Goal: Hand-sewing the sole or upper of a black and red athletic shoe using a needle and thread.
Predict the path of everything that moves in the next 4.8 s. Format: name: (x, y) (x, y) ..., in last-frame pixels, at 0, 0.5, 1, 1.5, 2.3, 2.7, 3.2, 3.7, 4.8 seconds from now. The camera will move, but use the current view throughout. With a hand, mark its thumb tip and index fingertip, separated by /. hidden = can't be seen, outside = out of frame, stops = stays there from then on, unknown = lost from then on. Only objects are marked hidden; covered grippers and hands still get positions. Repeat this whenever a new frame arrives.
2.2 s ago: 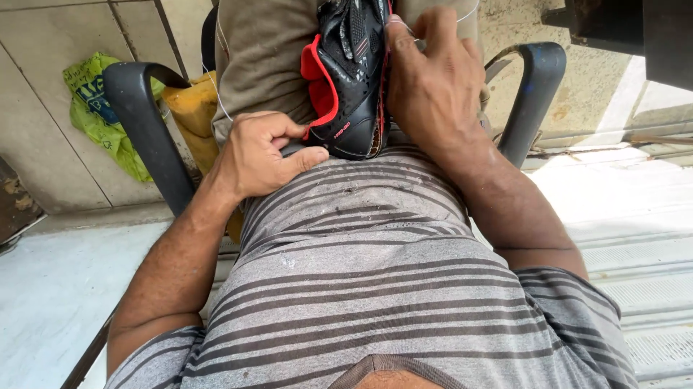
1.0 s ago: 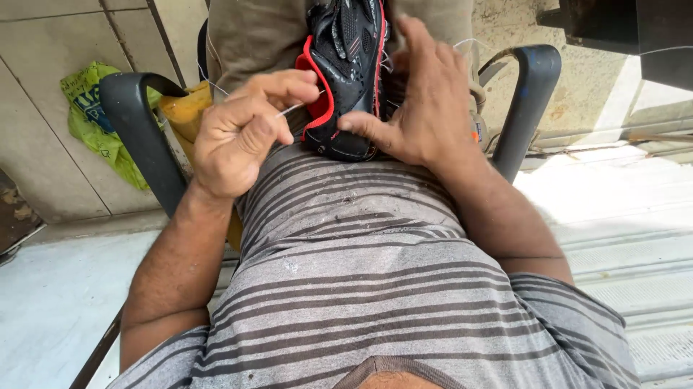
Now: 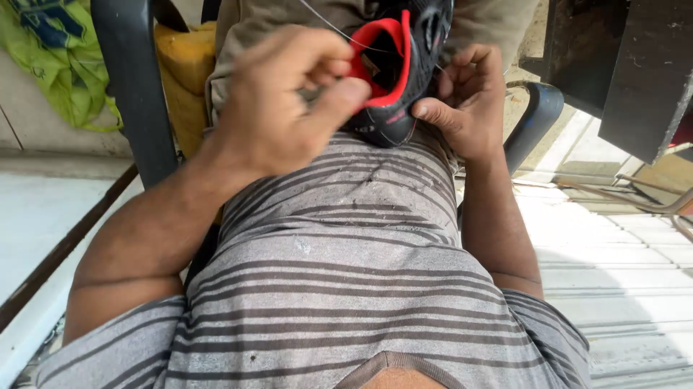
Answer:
black and red athletic shoe: (401, 65) (387, 62) (380, 67) (381, 67) (381, 70) (377, 63) (374, 58) (375, 57) (377, 37)
orange-handled stitching awl: (469, 142) (455, 129) (469, 145) (469, 144) (472, 138) (463, 136) (461, 128) (462, 131) (458, 93)
white sewing thread: (352, 41) (464, 80) stops
left hand: (356, 83)/(337, 63) (391, 80)/(405, 56) (392, 85)/(400, 48) (392, 86)/(399, 51) (395, 86)/(402, 54) (393, 83)/(401, 47) (390, 80)/(400, 42) (388, 80)/(397, 40) (386, 77)/(392, 39)
right hand: (418, 113)/(459, 67) (450, 143)/(457, 128) (468, 165)/(471, 140) (467, 163)/(468, 138) (470, 155)/(470, 130) (455, 153)/(456, 126) (454, 146)/(453, 117) (451, 144)/(451, 120) (445, 131)/(441, 112)

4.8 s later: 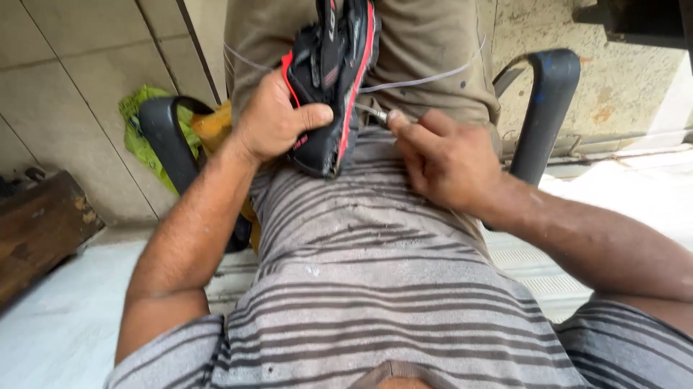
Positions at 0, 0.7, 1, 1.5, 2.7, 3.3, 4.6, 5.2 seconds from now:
black and red athletic shoe: (330, 84) (354, 83) (351, 83) (365, 81) (356, 81) (353, 86) (346, 96) (354, 86)
orange-handled stitching awl: (388, 117) hidden hidden hidden hidden hidden (437, 160) (482, 160)
white sewing thread: (417, 82) (417, 82) (417, 82) (305, 109) (243, 110) (233, 128) (390, 95) (418, 103)
left hand: (335, 118)/(334, 85) (358, 101)/(352, 81) (361, 88)/(357, 69) (297, 117)/(291, 99) (377, 127)/(366, 103) (369, 141)/(335, 125) (373, 139)/(328, 109) (372, 138)/(326, 128)
right hand: (403, 150)/(392, 134) (374, 102)/(397, 107) (378, 92)/(393, 96) (399, 87)/(411, 94) (386, 88)/(394, 88) (371, 108)/(386, 106) (407, 94)/(423, 85) (472, 162)/(485, 182)

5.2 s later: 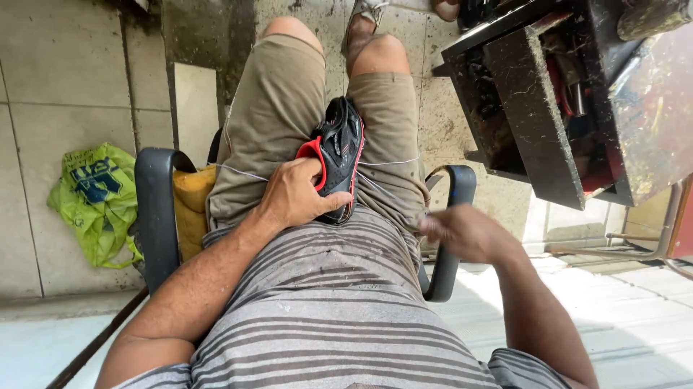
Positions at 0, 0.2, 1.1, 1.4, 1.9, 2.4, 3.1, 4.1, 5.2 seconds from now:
black and red athletic shoe: (338, 160) (334, 159) (331, 158) (333, 170) (320, 175) (325, 174) (328, 163) (326, 158) (323, 167)
orange-handled stitching awl: (424, 224) (477, 196) (403, 184) (378, 180) hidden hidden (408, 207) (391, 203) (385, 200)
white sewing thread: (381, 178) (386, 162) (371, 165) (365, 166) (269, 216) (366, 164) (381, 168) stops
left hand: (348, 198)/(311, 187) (346, 197)/(308, 188) (296, 174)/(286, 157) (305, 184)/(292, 191) (265, 210)/(251, 236) (233, 203)/(236, 217) (347, 205)/(330, 151) (341, 200)/(337, 151) (333, 178)/(315, 143)
right hand: (419, 222)/(427, 241) (403, 185)/(421, 149) unknown

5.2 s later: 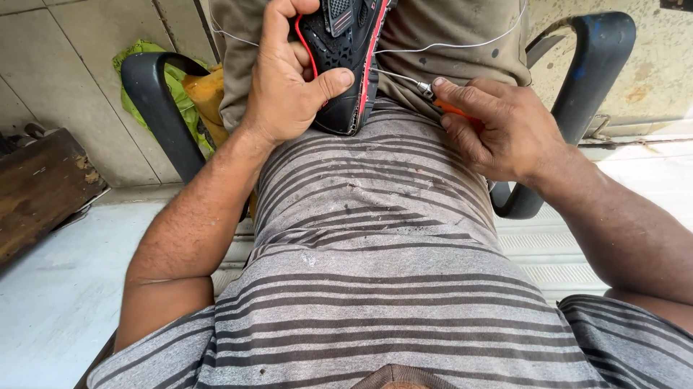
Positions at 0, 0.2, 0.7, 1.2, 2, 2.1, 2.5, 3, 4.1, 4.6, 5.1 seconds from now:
black and red athletic shoe: (342, 54) (344, 52) (351, 25) (346, 20) (364, 27) (370, 37) (361, 29) (363, 36) (362, 27) (357, 29) (362, 37)
orange-handled stitching awl: (439, 100) (432, 99) (433, 97) (432, 94) hidden hidden hidden hidden hidden (478, 121) (425, 83)
white sewing thread: (433, 45) (433, 45) (433, 45) (433, 45) (433, 45) (433, 45) (433, 45) (433, 45) (243, 58) (244, 69) (445, 42)
left hand: (352, 75)/(316, 17) (351, 74)/(316, 17) (352, 71)/(319, 10) (349, 66)/outside (367, 61)/outside (371, 68)/outside (366, 76)/outside (359, 94)/outside (380, 86)/(347, 60) (384, 120)/(338, 100) (388, 124)/(340, 99)
right hand: (449, 117)/(438, 87) (444, 116)/(432, 84) (433, 115)/(425, 84) (430, 113)/(421, 85) (389, 70)/(407, 50) (391, 76)/(413, 60) (384, 78)/(408, 60) (400, 67)/(409, 56) (399, 62)/(397, 58) (385, 75)/(399, 68) (411, 89)/(435, 94)

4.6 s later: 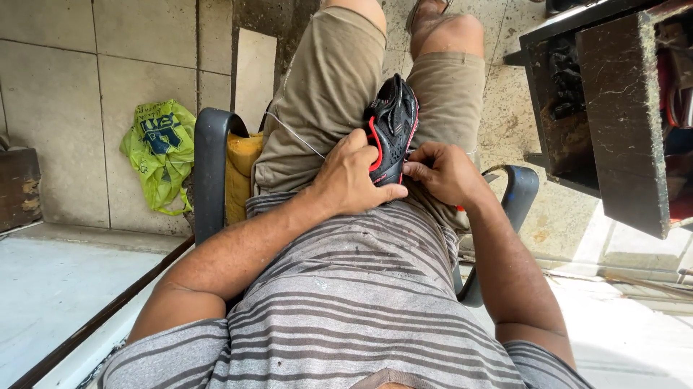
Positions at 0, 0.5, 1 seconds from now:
orange-handled stitching awl: (459, 206) (426, 176) (494, 189)
white sewing thread: (301, 138) (435, 158) (429, 164)
right hand: (401, 166)/(409, 164) (417, 177)/(429, 186) (442, 180)/(442, 179)

